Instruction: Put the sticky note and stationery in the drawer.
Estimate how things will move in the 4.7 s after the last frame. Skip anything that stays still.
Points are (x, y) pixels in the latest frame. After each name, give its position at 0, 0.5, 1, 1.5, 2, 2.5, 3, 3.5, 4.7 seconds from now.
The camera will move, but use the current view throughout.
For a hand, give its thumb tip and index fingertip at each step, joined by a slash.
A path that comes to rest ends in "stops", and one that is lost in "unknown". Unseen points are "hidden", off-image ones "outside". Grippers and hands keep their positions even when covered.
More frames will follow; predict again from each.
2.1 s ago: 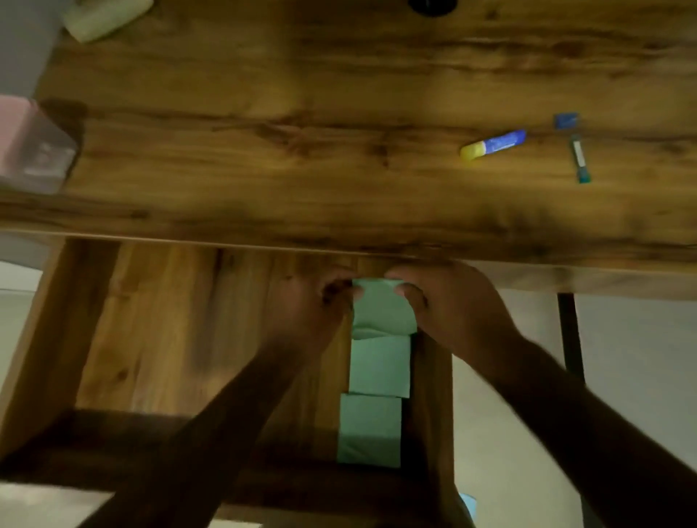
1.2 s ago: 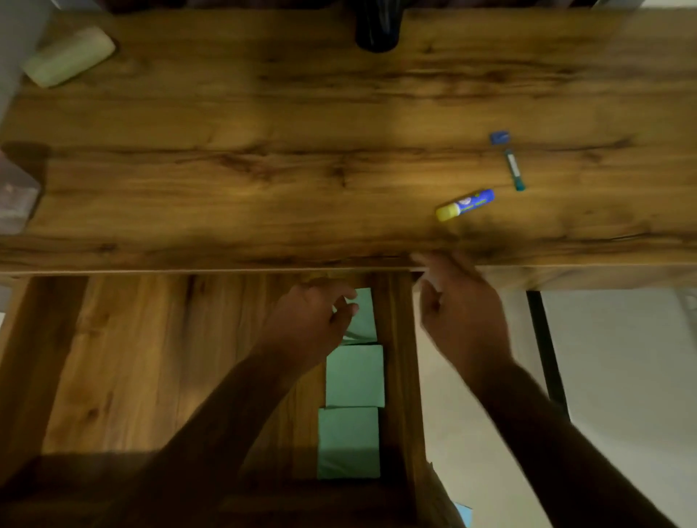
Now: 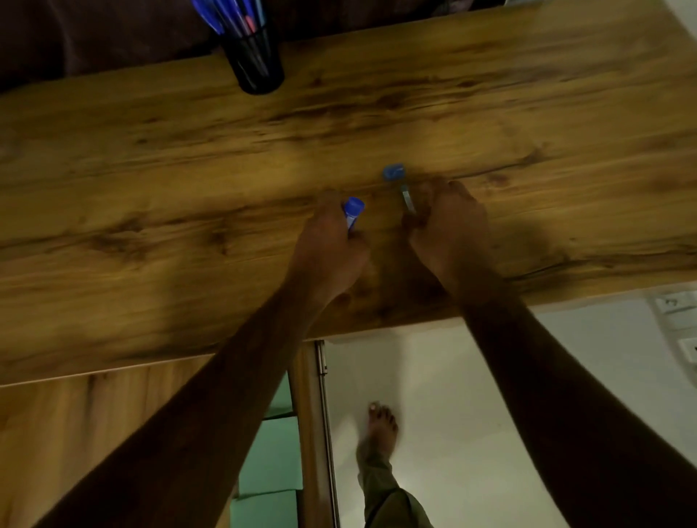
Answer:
blue and yellow glue stick: (351, 217) (406, 171) (286, 235) (58, 419) (13, 482) (17, 487) (4, 499) outside outside
slim green and white lead case: (407, 199) (418, 202) (338, 210) (106, 373) (72, 434) (69, 427) (63, 430) (70, 433) (70, 433)
small blue sharpener: (393, 172) (361, 200) (322, 233) (184, 356) (79, 450) (71, 450) stops
left hand: (361, 232)/(353, 208) (403, 183)/(398, 161) (323, 242)/(319, 227) (96, 415)/(94, 392) (35, 491)/(30, 482) (53, 471)/(22, 461) (37, 472)/(7, 466) outside outside
right hand: (409, 211)/(417, 189) (433, 215)/(427, 197) (340, 229)/(338, 215) (105, 397)/(99, 388) (59, 453)/(66, 439) (55, 437)/(67, 419) (52, 441)/(59, 428) outside outside

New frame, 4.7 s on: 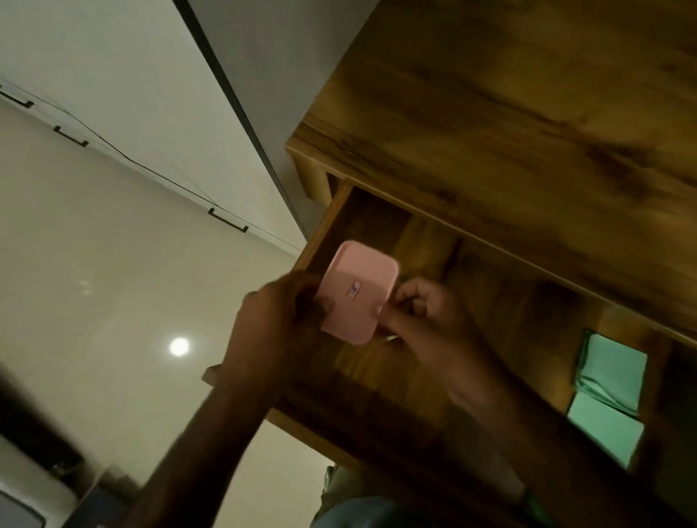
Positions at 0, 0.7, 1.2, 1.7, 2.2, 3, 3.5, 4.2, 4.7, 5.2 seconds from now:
clear container with pink lid: (356, 292) (326, 351) (328, 357) stops
pale yellow plastic case: outside outside outside outside outside (446, 44) (394, 254) (358, 245) (361, 235) (359, 248)
left hand: (328, 298)/(332, 280) (315, 356)/(305, 342) (442, 213)/(426, 166) outside outside (458, 16)/outside (386, 267)/(391, 245) (363, 285)/(364, 274) (370, 283)/(380, 263) (387, 317)/(404, 299)
right hand: (372, 310)/(381, 302) (343, 363)/(350, 358) (449, 210)/(457, 175) (467, 8)/outside outside (461, 11)/outside (406, 258)/(430, 226) (352, 261)/(370, 244) (441, 288)/(446, 269) (429, 297)/(428, 279)

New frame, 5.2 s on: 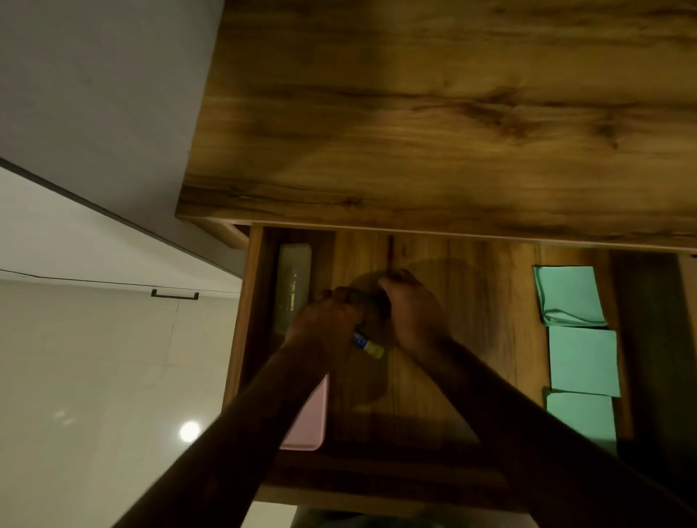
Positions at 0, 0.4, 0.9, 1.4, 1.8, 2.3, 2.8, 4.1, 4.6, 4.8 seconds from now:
blue and yellow glue stick: (363, 343) (358, 333) (355, 336) (355, 335) (356, 324) (358, 317) (344, 321) stops
slim green and white lead case: (370, 296) (341, 261) (335, 266) (335, 266) (335, 266) (349, 261) (348, 260) (357, 259) stops
small blue sharpener: (359, 315) (359, 315) (355, 296) (350, 276) stops
left hand: (351, 336)/(361, 311) (345, 327)/(350, 311) (338, 326)/(344, 313) (337, 328)/(341, 316) (344, 317)/(345, 307) (348, 316)/(348, 303) (331, 306)/(322, 281) (407, 351)/(394, 286) (478, 404)/(490, 315) (537, 483)/(585, 395)
right hand: (383, 299)/(376, 281) (361, 259)/(349, 253) (364, 313)/(353, 286) (354, 281)/(337, 275) (379, 272)/(367, 265) (369, 260)/(365, 258) (372, 282)/(365, 263) (416, 354)/(420, 290) (506, 409)/(551, 325) (553, 486)/(644, 409)

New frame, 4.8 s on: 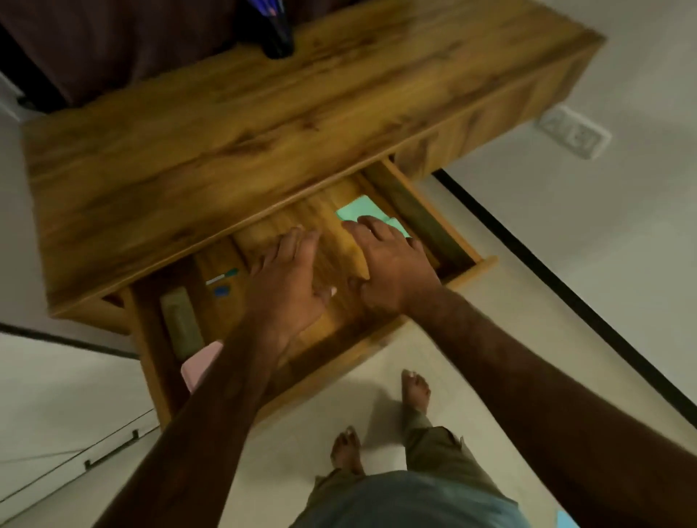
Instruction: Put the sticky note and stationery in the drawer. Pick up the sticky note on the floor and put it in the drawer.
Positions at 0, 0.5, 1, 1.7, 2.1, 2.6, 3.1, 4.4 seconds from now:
blue sticky note pad: hidden hidden hidden outside outside (575, 518) (572, 520) (513, 376)
blue sticky note pad: (566, 520) (566, 520) (566, 520) (566, 520) (566, 520) (566, 520) (566, 520) (524, 390)
left hand: (335, 287)/(316, 229) (572, 399)/(594, 334) outside (652, 494)/(677, 472) (567, 453)/(587, 441) (529, 422)/(547, 414) (563, 501)/(584, 496) (512, 369)/(506, 361)
right hand: (345, 284)/(347, 218) (571, 392)/(617, 340) outside outside outside (563, 515)/(589, 518) (560, 517)/(591, 525) (520, 388)/(538, 379)

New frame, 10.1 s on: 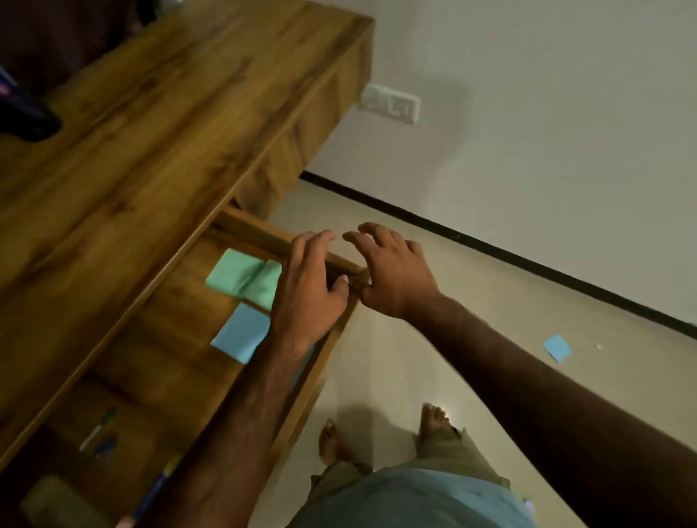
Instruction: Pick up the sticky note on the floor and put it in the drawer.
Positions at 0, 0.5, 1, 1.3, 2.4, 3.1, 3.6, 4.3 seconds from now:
blue sticky note pad: (556, 347) (556, 347) (556, 347) (556, 347) (564, 352) (561, 399) (550, 479) (564, 457)
small round blue jar: (528, 506) (528, 506) (528, 506) (528, 506) (528, 506) (528, 506) (531, 509) (542, 486)
left hand: (347, 276)/(334, 230) (594, 305)/(605, 265) outside outside (550, 353)/(570, 346) (559, 395)/(566, 395) (552, 474)/(564, 486) (566, 454)/(577, 460)
right hand: (350, 281)/(348, 230) (589, 308)/(601, 268) outside outside (551, 353)/(570, 353) (557, 424)/(579, 427) (532, 492)/(550, 507) (551, 481)/(561, 487)

